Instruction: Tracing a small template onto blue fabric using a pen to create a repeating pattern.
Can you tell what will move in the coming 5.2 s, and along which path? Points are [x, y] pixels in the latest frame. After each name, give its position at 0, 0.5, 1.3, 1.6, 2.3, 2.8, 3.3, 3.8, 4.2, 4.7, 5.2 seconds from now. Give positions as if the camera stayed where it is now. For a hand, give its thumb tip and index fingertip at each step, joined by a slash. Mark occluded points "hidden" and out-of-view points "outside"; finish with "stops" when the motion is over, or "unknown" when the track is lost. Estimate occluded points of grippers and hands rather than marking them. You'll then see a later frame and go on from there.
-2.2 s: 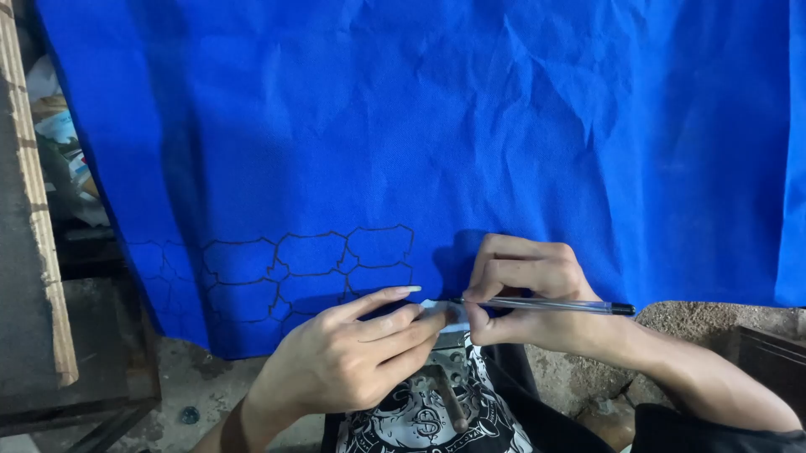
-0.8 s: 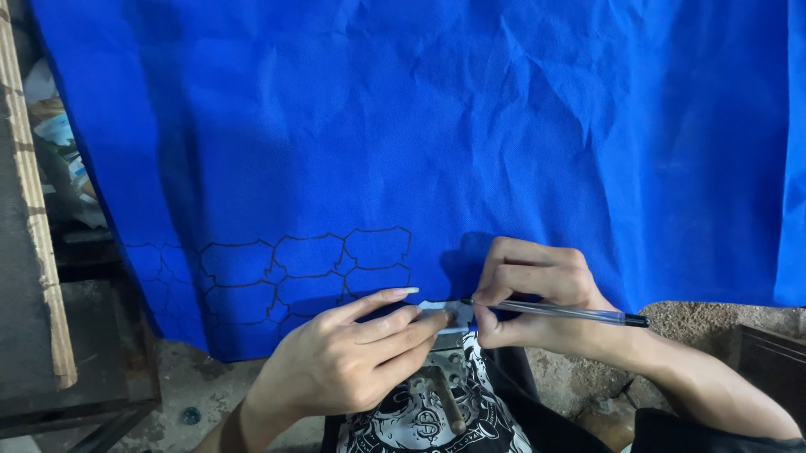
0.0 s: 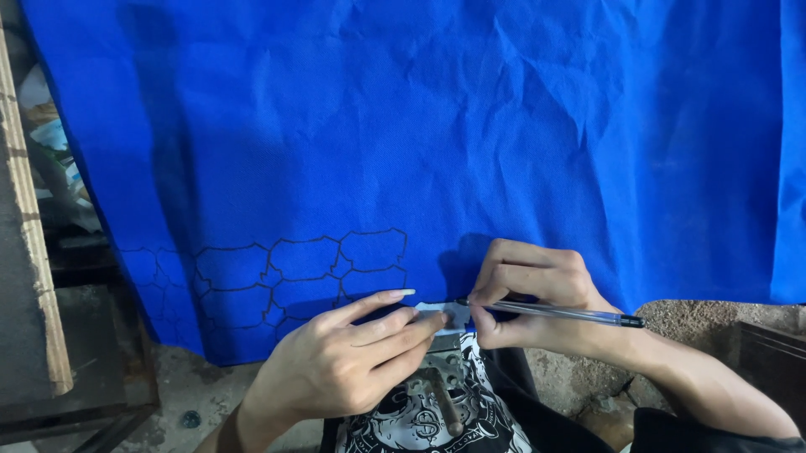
clear ballpoint pen with black end: [550, 311] [553, 308] [547, 313] [554, 313] [564, 308] [560, 313] [562, 316] [566, 304] [557, 307] [562, 308] [575, 292]
right hand: [465, 301]/[485, 310] [464, 308]/[487, 310] [462, 305]/[481, 311] [464, 307]/[488, 311] [474, 299]/[500, 306] [470, 301]/[493, 310] [471, 300]/[494, 309] [478, 292]/[502, 302] [469, 301]/[493, 307] [472, 299]/[495, 306] [485, 294]/[500, 299]

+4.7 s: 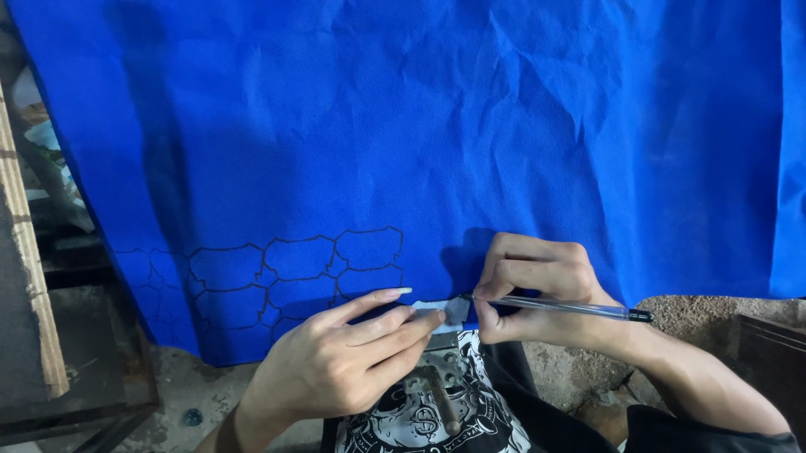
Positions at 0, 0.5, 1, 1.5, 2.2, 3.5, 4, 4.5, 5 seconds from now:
clear ballpoint pen with black end: [558, 306] [572, 289] [517, 302] [516, 301] [485, 287] [524, 286] [484, 278] [487, 295] [488, 300]
small pale template: [441, 313] [440, 315] [436, 319] [434, 321] [429, 321] [432, 319] [427, 323] stops
left hand: [420, 341]/[428, 334] [420, 345]/[427, 337] [416, 346]/[424, 339] [410, 347]/[418, 343] [402, 354]/[415, 343] [400, 384]/[416, 339] stops
right hand: [468, 297]/[491, 304] [481, 292]/[496, 297] [459, 317]/[461, 290] [455, 315]/[469, 295] [433, 311]/[422, 291] [459, 268]/[411, 224] [415, 316]/[422, 310] [411, 313]/[425, 311] [412, 312]/[431, 312]

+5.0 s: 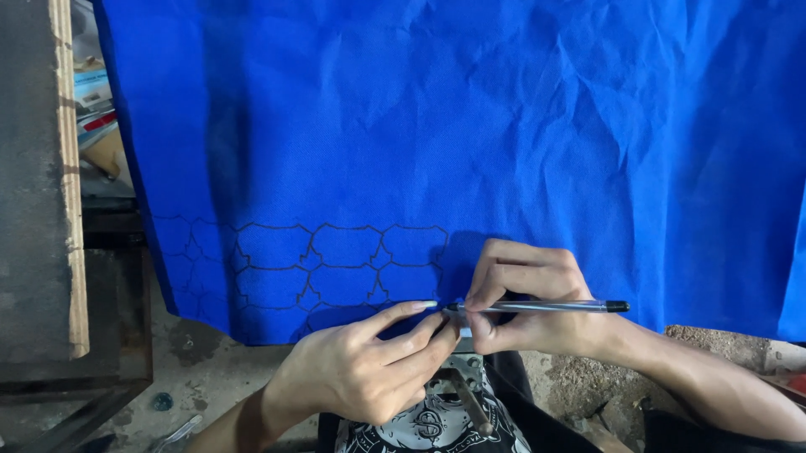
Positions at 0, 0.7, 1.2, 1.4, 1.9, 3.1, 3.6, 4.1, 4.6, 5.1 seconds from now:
clear ballpoint pen with black end: [539, 306] [545, 306] [538, 310] [548, 307] [549, 310] [545, 310] [547, 311] [557, 302] stops
right hand: [459, 310]/[480, 312] [463, 307]/[487, 310] [459, 315]/[480, 315] [464, 302]/[493, 309] [465, 301]/[491, 311] [465, 304]/[489, 312] [467, 305]/[488, 310] [470, 303]/[499, 306] stops

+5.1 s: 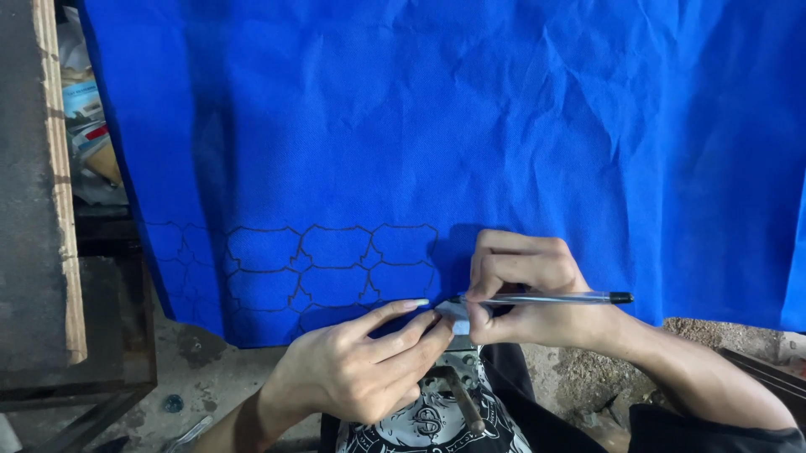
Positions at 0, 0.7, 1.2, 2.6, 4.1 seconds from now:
clear ballpoint pen with black end: [542, 298] [553, 309] [560, 305] [563, 331] [536, 344]
small pale template: [458, 318] [464, 325] [469, 331] [455, 321] [448, 317]
left hand: [427, 373]/[445, 336] [432, 383]/[446, 345] [460, 309]/[455, 311] [458, 309]/[445, 299] [455, 309]/[462, 288]
right hand: [462, 296]/[486, 304] [479, 328]/[499, 309] [478, 325]/[532, 314] [476, 347]/[481, 345] [448, 331]/[458, 342]

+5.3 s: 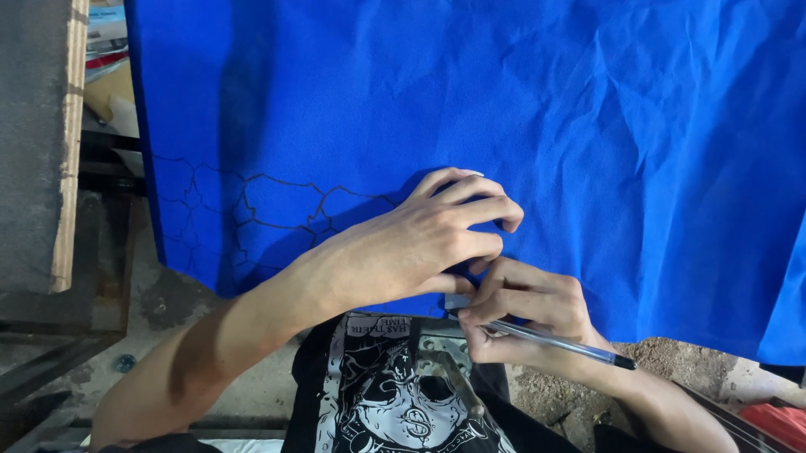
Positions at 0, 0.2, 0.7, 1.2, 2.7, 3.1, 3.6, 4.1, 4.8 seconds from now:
clear ballpoint pen with black end: [549, 340] [551, 343] [551, 341] [554, 341] [553, 349] [555, 346] [554, 346] [554, 352] [583, 323]
small pale template: [457, 301] [456, 301] [456, 301] [458, 302] [458, 302] [459, 303] [458, 303] [459, 303] [477, 306]
left hand: [467, 297]/[482, 268] [466, 297]/[481, 270] [467, 298]/[483, 269] [466, 296]/[480, 271] [465, 295]/[479, 268] [464, 293]/[464, 275] stops
right hand: [457, 316]/[471, 326] [458, 319]/[472, 327] [458, 317]/[471, 326] [461, 312]/[475, 326] [457, 326]/[473, 334] [460, 329]/[474, 332] [459, 325]/[474, 331] [460, 327]/[473, 334] [498, 308]/[513, 292]

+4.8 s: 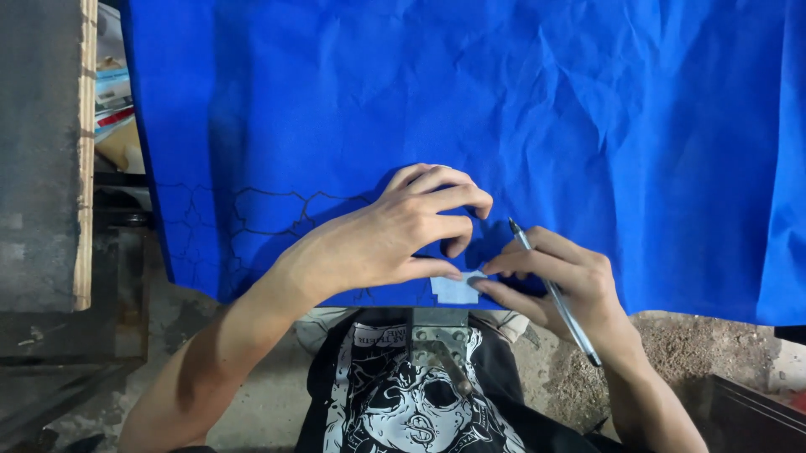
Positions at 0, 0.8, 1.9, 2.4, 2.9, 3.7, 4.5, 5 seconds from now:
clear ballpoint pen with black end: [554, 292] [554, 289] [547, 283] [564, 274] [559, 252] [555, 251] stops
small pale template: [456, 288] [461, 272] [462, 255] stops
left hand: [458, 282]/[442, 256] [455, 277]/[441, 258] [457, 255]/[456, 246] [457, 262]/[449, 245] [457, 259]/[449, 241] [456, 260]/[451, 242] [451, 250]/[448, 241] [451, 262]/[450, 239]
right hand: [475, 288]/[486, 270] [480, 274]/[483, 256] [479, 261]/[484, 244] [504, 243]/[491, 228] [486, 243]/[490, 224] [479, 251]/[488, 232] stops

